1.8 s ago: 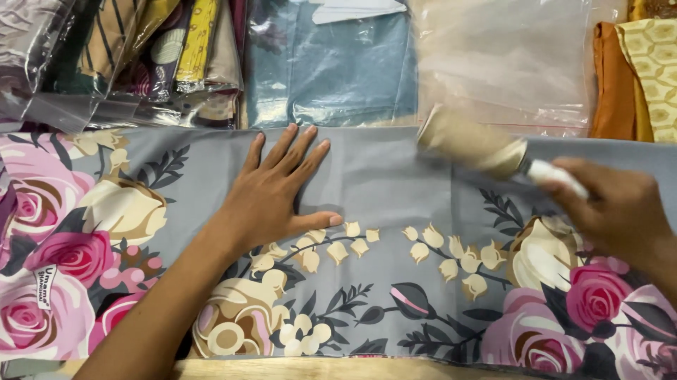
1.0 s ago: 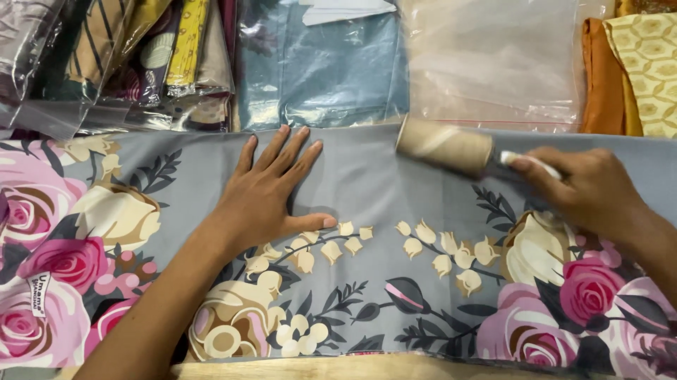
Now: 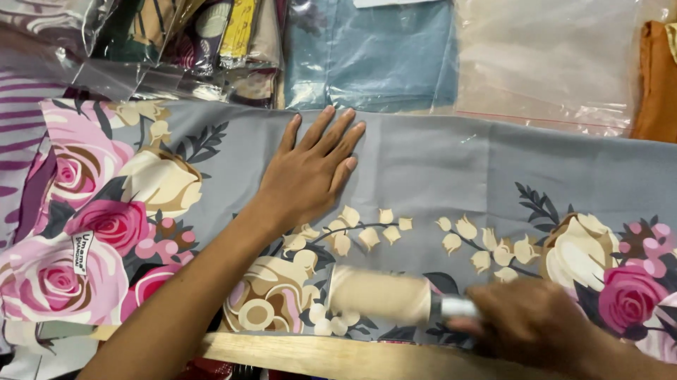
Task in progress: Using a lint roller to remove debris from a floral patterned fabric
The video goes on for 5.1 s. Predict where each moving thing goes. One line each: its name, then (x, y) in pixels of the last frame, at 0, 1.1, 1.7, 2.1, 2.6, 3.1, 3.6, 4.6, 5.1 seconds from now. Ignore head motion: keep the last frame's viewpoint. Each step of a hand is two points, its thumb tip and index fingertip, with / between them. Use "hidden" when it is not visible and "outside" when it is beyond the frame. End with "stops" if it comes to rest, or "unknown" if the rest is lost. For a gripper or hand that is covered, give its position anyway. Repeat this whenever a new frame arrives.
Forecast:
lint roller with white handle: (398, 299) (397, 294) (394, 297) (411, 227) (377, 348) (374, 201) (390, 126) (394, 125) (387, 140)
left hand: (351, 161)/(362, 125) (353, 162)/(362, 125) (352, 161)/(360, 123) (353, 162)/(361, 124) (354, 169)/(359, 122) (294, 155)/(292, 118) (293, 157)/(293, 110) (325, 183)/(306, 121) (325, 185)/(297, 110)
right hand: (455, 326)/(481, 314) (471, 315)/(479, 288) (452, 319)/(487, 317) (473, 257)/(495, 250) (440, 357)/(482, 352) (437, 206)/(453, 209) (439, 147)/(471, 158) (449, 149)/(465, 144) (442, 164)/(457, 151)

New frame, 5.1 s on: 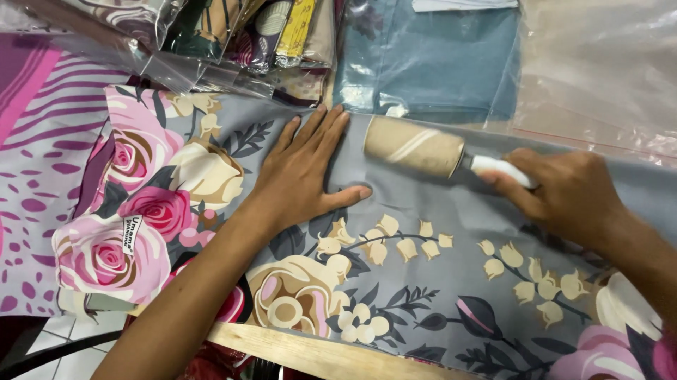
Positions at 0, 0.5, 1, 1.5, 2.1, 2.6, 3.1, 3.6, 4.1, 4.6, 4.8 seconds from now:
lint roller with white handle: (432, 151) (419, 140) (452, 136) (467, 145) (468, 162) (408, 346) (419, 292) (413, 257) (369, 358) (357, 318) (363, 325)
left hand: (365, 192)/(345, 114) (367, 196)/(332, 104) (365, 194)/(340, 110) (363, 195)/(349, 116) stops
right hand: (490, 182)/(507, 169) (477, 168)/(492, 162) (523, 160)/(528, 163) (533, 177)/(551, 174) (530, 210)/(548, 203) (473, 373)/(498, 351) (485, 333)/(501, 307) (486, 293)/(490, 277) (433, 366)/(470, 357) (415, 333)/(446, 329) (429, 341)/(465, 331)

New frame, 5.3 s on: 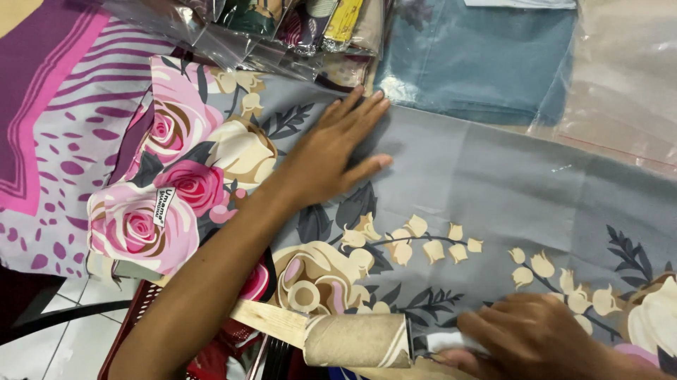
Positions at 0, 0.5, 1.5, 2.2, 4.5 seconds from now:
lint roller with white handle: (377, 341) (394, 216) (403, 107) (402, 148) (634, 132)
left hand: (389, 161)/(388, 100) (266, 128)/(241, 94) (284, 144)/(243, 81) (293, 157)/(239, 76) (171, 97)/(163, 106)
right hand: (445, 357)/(481, 347) (468, 235)/(488, 239) (453, 136)/(477, 142) (456, 180)/(479, 184) (665, 195)/(642, 202)

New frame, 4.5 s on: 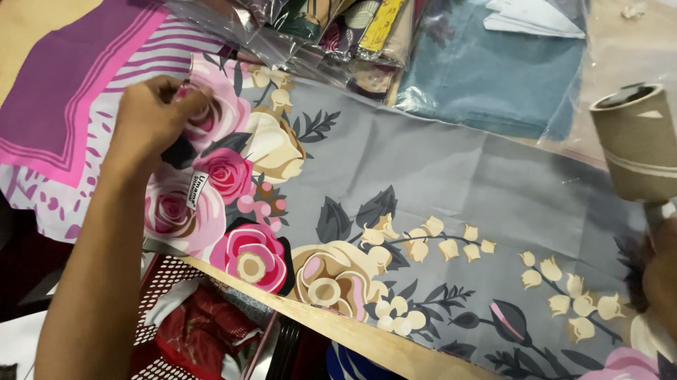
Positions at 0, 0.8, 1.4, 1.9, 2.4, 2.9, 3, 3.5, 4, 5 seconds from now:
lint roller with white handle: (639, 158) (455, 218) (458, 167) (420, 216) (455, 161) (387, 279) (373, 320) (429, 213) (410, 214) (379, 210)
left hand: (211, 92)/(202, 99) (369, 147)/(364, 138) (370, 149)/(383, 123) (368, 149)/(382, 119) (367, 147)/(380, 119) (366, 147)/(383, 118) (367, 147)/(382, 118) (372, 212)/(383, 119) (355, 162)/(373, 97) (337, 133)/(351, 108)
right hand: (667, 220)/(645, 225) (517, 256)/(527, 243) (508, 202)/(537, 213) (476, 246)/(501, 249) (502, 205)/(528, 208) (438, 317)/(469, 319) (433, 346)/(458, 346) (489, 257)/(516, 260) (468, 245)/(492, 248) (423, 258)/(451, 256)

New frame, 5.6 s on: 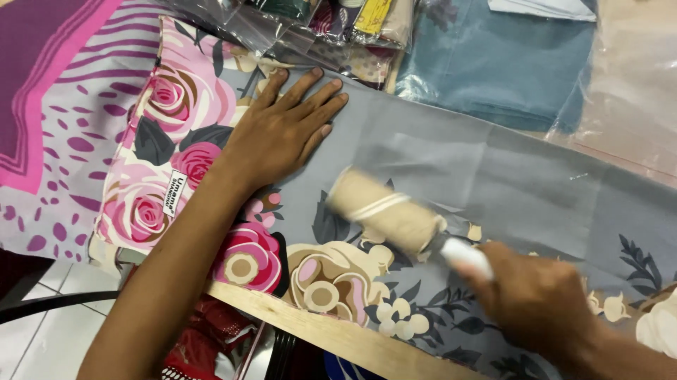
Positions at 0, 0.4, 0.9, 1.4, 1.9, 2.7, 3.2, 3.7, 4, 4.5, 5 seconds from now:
lint roller with white handle: (401, 222) (388, 291) (384, 270) (332, 267) (363, 210) (374, 104) (323, 156) (269, 314) (327, 210) (299, 308) (347, 213)
left hand: (330, 126)/(345, 96) (330, 124)/(346, 95) (314, 104)/(321, 100) (294, 122)/(304, 90) (293, 124)/(304, 88) (253, 98)/(259, 81) (271, 103)/(269, 63) stops
right hand: (465, 276)/(481, 268) (442, 341)/(471, 342) (453, 320)/(477, 314) (381, 305)/(418, 301) (437, 247)/(445, 230) (432, 142)/(450, 156) (366, 202)/(399, 200) (333, 341)/(361, 310) (384, 252)/(422, 255) (349, 342)/(396, 334) (414, 249)/(428, 239)

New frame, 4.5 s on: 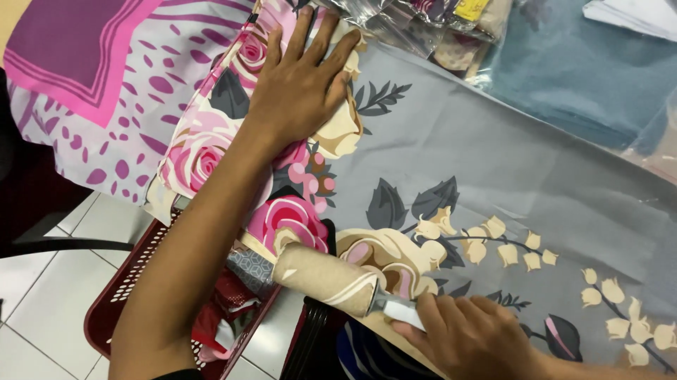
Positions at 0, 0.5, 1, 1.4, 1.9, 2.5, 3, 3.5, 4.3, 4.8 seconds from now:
lint roller with white handle: (342, 286) (405, 201) (370, 256) (412, 201) (375, 282) (418, 237) (404, 269) (435, 175) (414, 85) (351, 136)
left hand: (346, 74)/(356, 33) (346, 74)/(357, 33) (345, 74)/(356, 32) (346, 74)/(357, 32) (342, 73)/(356, 31) (343, 73)/(356, 32) (342, 73)/(356, 31) (297, 32)/(298, 24) (292, 30)/(294, 4) (294, 32)/(296, 5)
right hand: (391, 328)/(439, 329) (474, 247)/(486, 240) (429, 292)/(448, 291) (477, 252)/(497, 239) (431, 319)/(458, 310) (465, 290)/(485, 278) (466, 317)/(481, 297) (497, 219)/(512, 208) (461, 129)/(494, 147) (394, 186)/(429, 188)

